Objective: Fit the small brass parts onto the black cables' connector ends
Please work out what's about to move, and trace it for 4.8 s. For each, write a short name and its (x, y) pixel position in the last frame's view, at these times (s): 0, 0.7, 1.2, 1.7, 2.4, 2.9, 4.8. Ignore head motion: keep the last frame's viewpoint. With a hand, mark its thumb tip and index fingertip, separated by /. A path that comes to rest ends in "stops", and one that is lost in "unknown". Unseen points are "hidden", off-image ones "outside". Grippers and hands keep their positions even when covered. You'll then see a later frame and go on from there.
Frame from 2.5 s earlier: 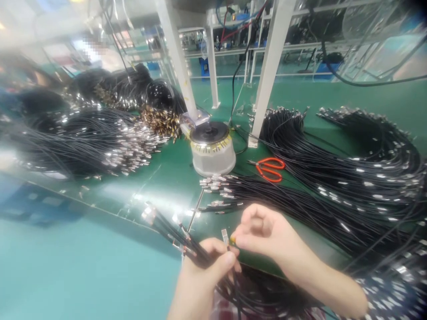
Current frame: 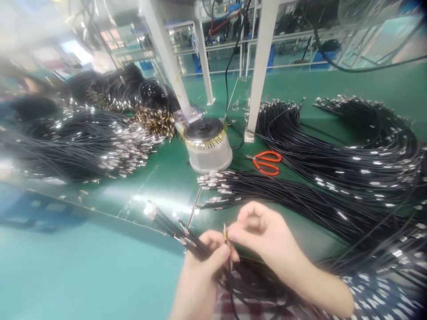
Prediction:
bundle of black cables with metal connectors: (199, 248) (198, 249) (199, 253) (196, 248) (198, 242) (204, 226) hidden
left hand: (232, 242)/(226, 250) (233, 243)/(228, 252) (232, 244)/(231, 254) (225, 239)/(229, 255) (216, 228)/(222, 243) (214, 221)/(217, 225) unknown
right hand: (226, 232)/(241, 223) (224, 233)/(245, 221) (221, 238)/(235, 219) (223, 224)/(230, 217) (227, 220)/(227, 226) (214, 298)/(200, 281) (220, 123)/(222, 124)

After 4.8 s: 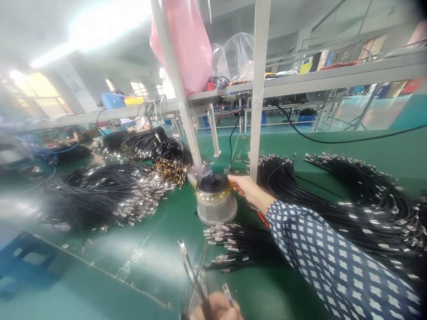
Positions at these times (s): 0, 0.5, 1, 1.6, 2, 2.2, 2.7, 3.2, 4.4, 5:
bundle of black cables with metal connectors: hidden hidden (207, 311) outside outside outside outside outside outside (213, 315)
small brass-colored tape piece: hidden hidden (228, 198) (243, 301) (241, 305) (241, 305) (240, 307) (241, 307) hidden hidden
small brass-colored tape piece: hidden hidden (230, 191) (236, 280) (236, 281) (236, 282) (237, 289) (242, 291) (231, 281) (222, 262)
right hand: (228, 177)/(229, 177) (230, 176)/(231, 173) (229, 201)/(230, 198) (242, 300)/(249, 307) (241, 303)/(247, 312) (240, 303)/(248, 312) (240, 306)/(248, 319) (245, 303)/outside (236, 311)/outside (232, 288)/(234, 298)

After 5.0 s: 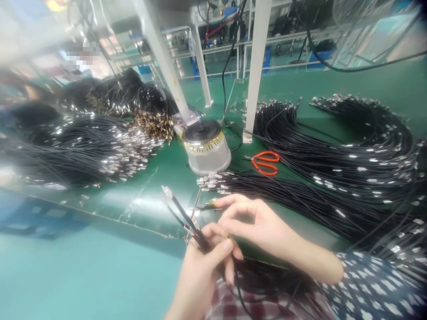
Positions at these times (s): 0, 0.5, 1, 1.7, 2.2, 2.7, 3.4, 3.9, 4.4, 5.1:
bundle of black cables with metal connectors: (203, 243) (205, 236) (212, 229) (209, 234) (207, 247) (205, 252) (206, 254) (206, 253) (206, 254) (203, 250)
small brass-colored tape piece: (211, 204) (221, 194) (218, 193) (215, 192) (228, 216) (223, 237) stops
left hand: (233, 236)/(231, 238) (218, 219)/(226, 227) (219, 221)/(220, 220) (226, 227)/(226, 225) (229, 236)/(224, 244) (231, 240)/(222, 254) (229, 243)/(222, 246) (229, 241)/(220, 245) (229, 242)/(222, 246) (223, 235)/(223, 248)
right hand: (220, 223)/(222, 230) (227, 221)/(226, 228) outside/(193, 311) (219, 211)/(223, 219) (230, 220)/(242, 216) (223, 233)/(241, 222) (222, 231)/(241, 224) (223, 236)/(242, 227) (224, 234)/(242, 225) (222, 234)/(239, 226)

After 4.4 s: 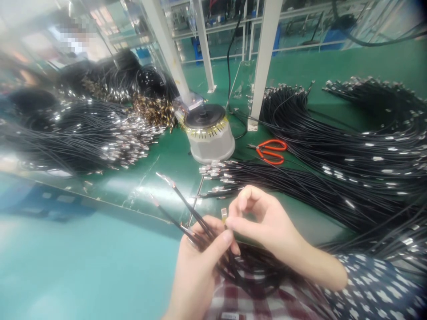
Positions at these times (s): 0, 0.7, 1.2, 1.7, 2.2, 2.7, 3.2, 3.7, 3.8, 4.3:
left hand: (232, 229)/(224, 232) (226, 222)/(226, 234) (232, 228)/(225, 232) (229, 221)/(227, 235) (233, 226)/(228, 237) (230, 223)/(230, 233) stops
right hand: (227, 221)/(246, 213) (225, 221)/(243, 214) (229, 218)/(247, 213) (225, 215)/(251, 208) (227, 221)/(252, 210) (220, 219)/(241, 209) (236, 211)/(238, 200) (223, 219)/(228, 198) (226, 217)/(228, 197) (233, 214)/(232, 212)

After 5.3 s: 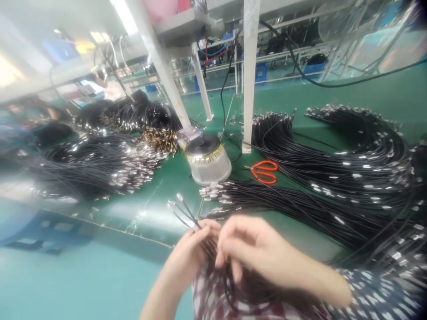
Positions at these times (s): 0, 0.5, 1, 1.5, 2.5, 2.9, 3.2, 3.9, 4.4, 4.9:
bundle of black cables with metal connectors: (208, 244) (211, 238) (207, 215) (214, 234) (205, 241) (205, 240) (206, 243) (208, 254) (208, 255) (207, 251)
small brass-colored tape piece: hidden hidden hidden hidden hidden hidden (218, 178) (230, 239) (229, 238) (228, 235)
left hand: (214, 225)/(221, 231) (224, 229)/(222, 228) (231, 248)/(228, 240) (240, 233)/(236, 237) (230, 235)/(227, 248) (230, 234)/(226, 246) (231, 236)/(226, 249) (238, 245)/(233, 255) (239, 247)/(234, 256) (228, 232)/(234, 259)

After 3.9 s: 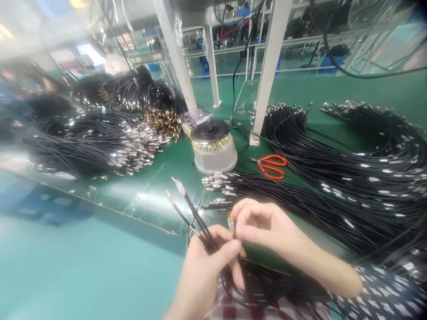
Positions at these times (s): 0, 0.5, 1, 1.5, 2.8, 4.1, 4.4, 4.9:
bundle of black cables with metal connectors: (211, 246) (211, 247) (210, 243) (211, 242) (210, 242) (211, 245) (208, 244) (209, 237)
small brass-colored tape piece: (230, 216) (231, 217) (231, 216) (237, 216) hidden (217, 216) (219, 210) (223, 202)
left hand: (244, 240)/(237, 249) (246, 242)/(239, 251) (234, 225)/(238, 254) (243, 236)/(235, 242) (243, 236)/(232, 246) (241, 240)/(240, 251) (242, 240)/(235, 248) (231, 223)/(237, 239)
right hand: (236, 231)/(243, 237) (236, 231)/(243, 238) (233, 230)/(241, 238) (238, 226)/(241, 236) (238, 218)/(232, 227) (231, 232)/(232, 242) (226, 219)/(230, 234) (230, 220)/(233, 231)

